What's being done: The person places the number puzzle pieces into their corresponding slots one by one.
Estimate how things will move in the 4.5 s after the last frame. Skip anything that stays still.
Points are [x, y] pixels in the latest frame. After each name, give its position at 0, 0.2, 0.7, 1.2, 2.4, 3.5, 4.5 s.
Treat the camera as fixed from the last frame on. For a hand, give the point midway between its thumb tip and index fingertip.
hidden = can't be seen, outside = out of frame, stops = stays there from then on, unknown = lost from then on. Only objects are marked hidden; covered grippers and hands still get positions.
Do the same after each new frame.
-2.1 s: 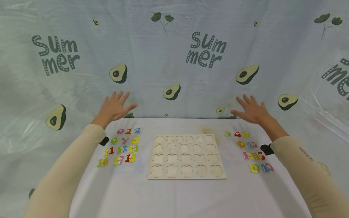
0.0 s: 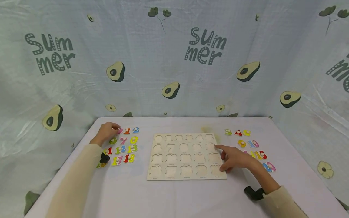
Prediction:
pink number 0 puzzle piece: [120, 131] [120, 131] [120, 131] [124, 128] [146, 128] [159, 137] [158, 138]
left hand: [117, 129] [118, 130] [119, 129] [123, 128] [146, 127] [158, 136] [158, 138]

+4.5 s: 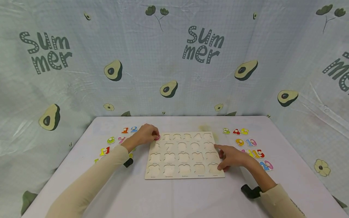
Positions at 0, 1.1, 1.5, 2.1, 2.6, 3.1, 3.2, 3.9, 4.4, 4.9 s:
left hand: [156, 137] [157, 137] [152, 129] [131, 122] [123, 127] [124, 130] [124, 130] [124, 130] [124, 129] [125, 127]

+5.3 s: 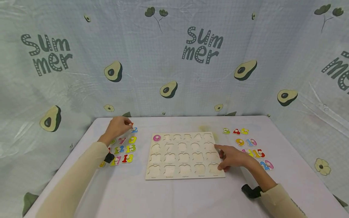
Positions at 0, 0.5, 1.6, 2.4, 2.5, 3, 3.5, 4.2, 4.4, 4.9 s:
red-orange number 1 puzzle piece: [131, 125] [139, 124] [157, 127] [165, 131] [166, 132] [167, 136] stops
left hand: [129, 125] [137, 124] [154, 128] [164, 130] [165, 131] [165, 135] [166, 137] stops

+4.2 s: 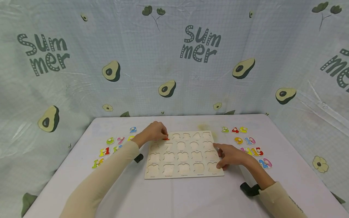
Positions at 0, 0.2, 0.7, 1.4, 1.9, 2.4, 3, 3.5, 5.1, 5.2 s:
blue number 2 puzzle piece: [133, 130] [133, 130] [133, 130] [133, 130] [133, 130] [133, 130] [133, 130] [134, 129] [161, 127] [164, 127]
left hand: [165, 138] [165, 138] [165, 138] [160, 126] [146, 121] [132, 123] [132, 129] [131, 129] [159, 127] [161, 127]

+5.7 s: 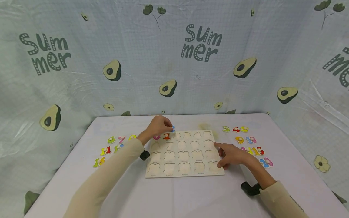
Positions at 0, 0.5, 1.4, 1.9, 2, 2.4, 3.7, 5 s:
blue number 2 puzzle piece: [172, 129] [177, 133] stops
left hand: [170, 129] [175, 133] [176, 136] [174, 131] [173, 131] [158, 139] [151, 164] [150, 165]
right hand: [213, 155] [213, 155] [213, 155] [213, 155] [213, 155] [213, 155] [213, 155] [222, 125]

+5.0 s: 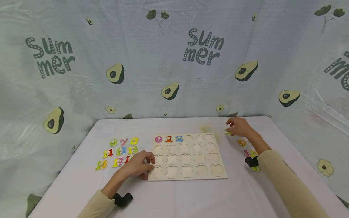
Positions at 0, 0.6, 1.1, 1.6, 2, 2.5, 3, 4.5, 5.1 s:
green number 3 puzzle piece: [228, 132] [227, 132] [227, 132] [227, 131] [227, 130] [219, 127] [203, 130] [189, 138] [189, 138]
right hand: [224, 128] [225, 131] [225, 131] [225, 131] [225, 129] [216, 126] [201, 129] [187, 138] [186, 138]

